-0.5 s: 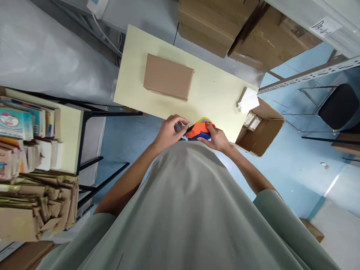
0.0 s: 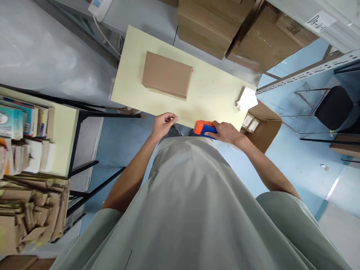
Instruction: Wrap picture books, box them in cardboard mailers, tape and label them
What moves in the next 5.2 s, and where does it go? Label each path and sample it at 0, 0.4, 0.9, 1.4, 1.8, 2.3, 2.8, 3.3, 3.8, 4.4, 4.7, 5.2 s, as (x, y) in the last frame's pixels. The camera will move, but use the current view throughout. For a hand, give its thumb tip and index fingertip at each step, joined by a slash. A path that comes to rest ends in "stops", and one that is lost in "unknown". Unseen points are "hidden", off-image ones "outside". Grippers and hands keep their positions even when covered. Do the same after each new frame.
brown cardboard mailer box: (167, 76) (167, 76) (167, 76) (167, 76) (167, 76) (172, 76) (169, 76) (174, 80) (178, 84) (182, 92) (175, 93) (170, 95)
orange and blue tape dispenser: (205, 129) (218, 116) (216, 110) (217, 111) (217, 112) (203, 117) (198, 115) (207, 117) (203, 114) (205, 106) (195, 109) (187, 117)
left hand: (177, 118)/(176, 119) (176, 106)/(174, 107) (175, 97)/(175, 98) (174, 98)/(173, 103) (180, 78)/(183, 91) (178, 91)/(173, 91) (188, 88)/(170, 81) (192, 90)/(174, 83) (188, 101)/(178, 86) (186, 111)/(178, 83) (190, 95)/(169, 76) (193, 98)/(183, 85)
right hand: (205, 134)/(213, 129) (215, 120)/(224, 115) (213, 113)/(223, 109) (213, 114)/(222, 113) (212, 116)/(221, 113) (198, 121)/(203, 117) (194, 120)/(198, 115) (202, 122)/(207, 117) (201, 120)/(204, 112) (202, 112)/(206, 106) (193, 115)/(195, 111) (187, 122)/(188, 119)

